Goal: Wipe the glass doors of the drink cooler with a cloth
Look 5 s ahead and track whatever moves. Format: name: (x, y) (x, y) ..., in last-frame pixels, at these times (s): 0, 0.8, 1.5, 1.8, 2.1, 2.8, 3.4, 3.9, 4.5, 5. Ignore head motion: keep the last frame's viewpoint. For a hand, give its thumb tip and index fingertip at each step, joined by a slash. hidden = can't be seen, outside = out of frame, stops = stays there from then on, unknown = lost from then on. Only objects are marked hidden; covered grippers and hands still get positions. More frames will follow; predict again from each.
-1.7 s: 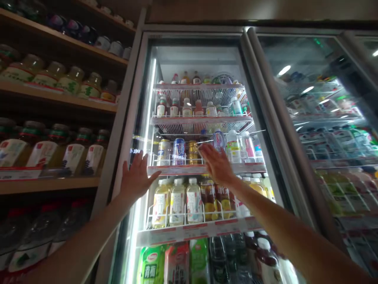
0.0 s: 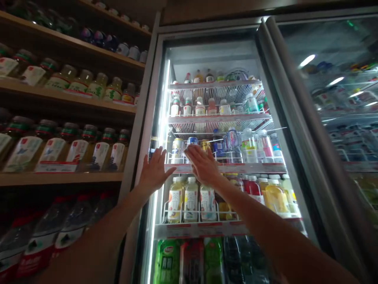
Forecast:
small pale wiping cloth: (188, 150) (258, 126) (189, 112) (247, 92) (177, 102) (200, 93) (199, 88) (192, 85) (205, 78) (203, 76)
left hand: (174, 166)/(165, 151) (176, 146)/(166, 135) (171, 122)/(163, 112) (169, 115)/(163, 102) (166, 110)/(160, 101) (176, 103)/(170, 96) (177, 101)/(170, 93) (179, 99)/(174, 91) (178, 89)/(172, 84) (177, 82)/(168, 79)
right hand: (196, 162)/(189, 149) (250, 133)/(253, 121) (190, 124)/(188, 109) (235, 102)/(240, 90) (181, 111)/(177, 99) (204, 101)/(201, 91) (204, 96)/(201, 86) (197, 93)/(193, 83) (208, 85)/(206, 77) (210, 82)/(206, 73)

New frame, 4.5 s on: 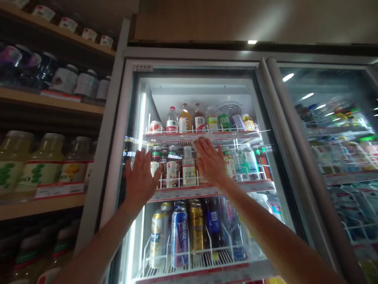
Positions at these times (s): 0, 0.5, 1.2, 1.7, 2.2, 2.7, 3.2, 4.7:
small pale wiping cloth: (198, 144) (196, 141) (207, 144) (174, 144) (145, 150) (218, 125) (259, 121) (145, 133)
left hand: (160, 166)/(150, 152) (157, 156)/(144, 143) (211, 153)/(210, 139) (182, 162)/(179, 148) (167, 150)/(155, 141) (224, 140)/(220, 128) (258, 134)/(258, 124) (162, 135)/(150, 126)
right hand: (203, 157)/(200, 142) (205, 151)/(200, 136) (220, 150)/(225, 132) (254, 156)/(255, 145) (265, 162)/(270, 144) (272, 153)/(276, 135) (276, 135)/(280, 118) (249, 142)/(246, 130)

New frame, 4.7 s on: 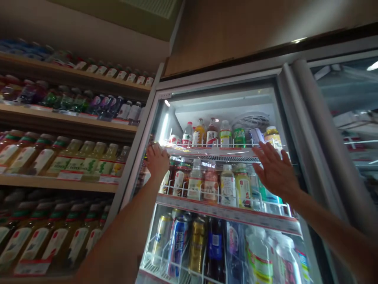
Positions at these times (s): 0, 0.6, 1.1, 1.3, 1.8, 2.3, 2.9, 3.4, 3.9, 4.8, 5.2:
small pale wiping cloth: (155, 147) (184, 137) (156, 144) (184, 142) (155, 142) (193, 141) (201, 141) (239, 157) (220, 162) (174, 144) (207, 142)
left hand: (167, 149)/(161, 141) (199, 148)/(196, 137) (172, 151)/(168, 141) (192, 154)/(190, 143) (170, 145)/(166, 137) (201, 155)/(199, 143) (210, 155)/(208, 142) (240, 176)/(242, 160) (220, 178)/(220, 163) (191, 156)/(187, 145) (209, 158)/(210, 145)
right hand: (254, 163)/(253, 149) (258, 160)/(258, 147) (242, 158)/(241, 146) (241, 158)/(241, 146) (260, 161)/(262, 146) (253, 159)/(255, 146) (278, 173)/(277, 153) (279, 181)/(278, 158) (241, 169)/(241, 154) (260, 172)/(260, 153) (266, 173)/(268, 155)

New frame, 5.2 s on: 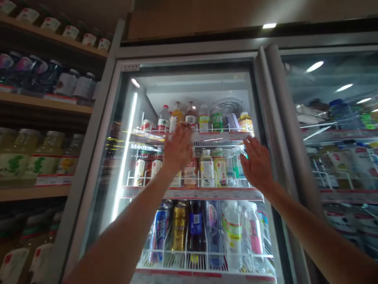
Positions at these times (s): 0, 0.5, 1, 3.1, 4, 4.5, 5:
small pale wiping cloth: (185, 128) (235, 152) (201, 170) hidden (243, 130) (241, 113) (244, 111)
left hand: (188, 145)/(188, 131) (231, 169)/(233, 154) (203, 191)/(201, 173) unknown
right hand: (241, 155)/(243, 139) (252, 158)/(253, 140) (223, 170)/(223, 151) (230, 196)/(231, 175) (234, 142)/(239, 128) (230, 123)/(235, 112) (231, 119)/(237, 108)

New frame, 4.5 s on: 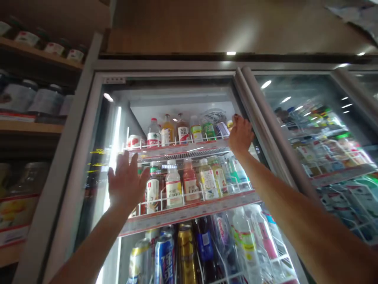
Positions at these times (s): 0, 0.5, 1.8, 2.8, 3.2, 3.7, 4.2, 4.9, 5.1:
small pale wiping cloth: (236, 120) (239, 119) (203, 183) (249, 222) (218, 196) (238, 224) (269, 223) (199, 236) (184, 250)
left hand: (147, 169)/(137, 155) (139, 159)/(128, 145) (129, 189)/(122, 171) (171, 221)/(165, 197) (171, 234)/(166, 212) (167, 280)/(164, 252) outside/(165, 275) outside/(163, 276) outside/(148, 280)
right hand: (228, 130)/(230, 119) (229, 126)/(230, 116) (211, 200)/(197, 185) (255, 239)/(243, 221) (227, 222)/(215, 203) (249, 253)/(235, 234) (271, 251)/(263, 230) (206, 270)/(191, 248) outside/(179, 262)

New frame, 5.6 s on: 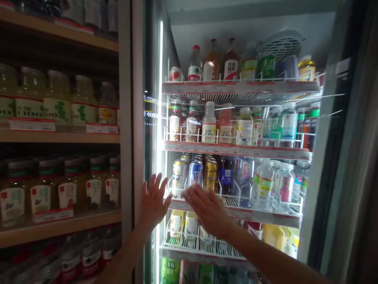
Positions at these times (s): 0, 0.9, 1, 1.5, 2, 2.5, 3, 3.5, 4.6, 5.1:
small pale wiping cloth: (188, 193) (147, 175) (146, 182) (180, 129) (298, 94) (341, 88) (309, 85) (293, 84) (230, 91) (293, 69)
left hand: (170, 193)/(167, 179) (137, 191)/(130, 177) (139, 186)/(132, 171) (155, 152)/(146, 134) (178, 132)/(169, 115) (183, 117)/(172, 98) (185, 116)/(175, 95) (186, 115)/(175, 97) (181, 102)/(171, 89) (179, 98)/(168, 84)
right hand: (198, 204)/(186, 190) (158, 185)/(142, 174) (161, 183)/(144, 174) (185, 149)/(174, 132) (270, 113)/(282, 91) (307, 106)/(326, 85) (285, 106)/(300, 83) (277, 108)/(300, 83) (237, 105)/(235, 87) (281, 87)/(289, 70)

